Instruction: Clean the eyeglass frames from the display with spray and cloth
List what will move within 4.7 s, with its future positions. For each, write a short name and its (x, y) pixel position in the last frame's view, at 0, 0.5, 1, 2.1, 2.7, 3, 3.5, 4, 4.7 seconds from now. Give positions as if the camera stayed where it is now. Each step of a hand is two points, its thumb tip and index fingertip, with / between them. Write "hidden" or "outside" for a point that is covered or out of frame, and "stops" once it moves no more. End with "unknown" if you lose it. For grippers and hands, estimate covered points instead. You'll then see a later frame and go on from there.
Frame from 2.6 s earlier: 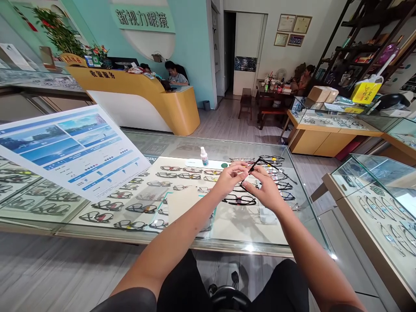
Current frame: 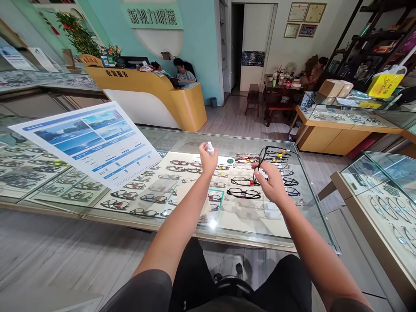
small spray bottle: (210, 150) (212, 148) (229, 157) (245, 169) (209, 150) (210, 152) (211, 156) stops
cream cleaning cloth: (185, 193) (185, 193) (185, 193) (185, 193) (185, 193) (185, 193) (199, 211) (188, 209) (198, 225)
left hand: (217, 150)/(207, 143) (221, 151)/(216, 148) (223, 143)/(231, 165) (252, 166)/(246, 175) (215, 152)/(213, 150) (216, 153)/(211, 149) (204, 181)/(208, 176) (213, 196)/(201, 182) (218, 238)/(211, 197)
right hand: (256, 172)/(251, 168) (258, 169)/(252, 166) (259, 168)/(250, 172) (264, 162)/(252, 164) (266, 162)/(255, 164) (266, 162)/(254, 164) (266, 163)/(254, 166) (262, 167)/(250, 170) (261, 167)/(250, 170)

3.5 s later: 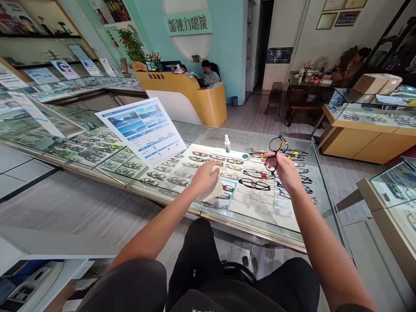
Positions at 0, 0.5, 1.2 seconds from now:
cream cleaning cloth: (213, 187) (204, 186) (211, 198)
left hand: (218, 167)/(223, 164) (226, 183)/(217, 169) (227, 217)/(224, 182)

